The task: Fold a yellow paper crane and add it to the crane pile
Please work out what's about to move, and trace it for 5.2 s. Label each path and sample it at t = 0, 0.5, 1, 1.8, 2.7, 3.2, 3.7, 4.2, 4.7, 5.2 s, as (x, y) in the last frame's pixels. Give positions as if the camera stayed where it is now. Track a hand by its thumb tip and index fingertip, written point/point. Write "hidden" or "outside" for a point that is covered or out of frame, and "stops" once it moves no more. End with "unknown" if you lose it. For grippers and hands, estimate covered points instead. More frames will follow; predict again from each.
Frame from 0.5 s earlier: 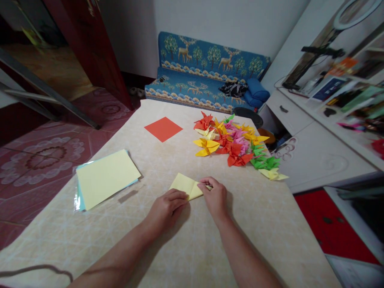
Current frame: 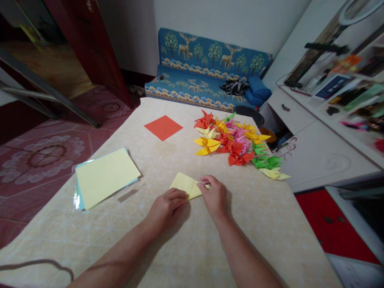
left hand: (185, 204)/(191, 204) (185, 204)/(191, 204) (185, 209)/(193, 204) (184, 200)/(189, 200) (184, 205)/(192, 199) (185, 206)/(193, 198) (187, 206)/(194, 199) (187, 207)/(193, 200) (191, 203)/(196, 196) (194, 194)/(198, 194)
right hand: (200, 183)/(201, 180) (202, 183)/(201, 183) (203, 183)/(202, 183) (195, 201)/(198, 197) (195, 196)/(198, 196) (198, 192)/(199, 191) (201, 185)/(201, 182) stops

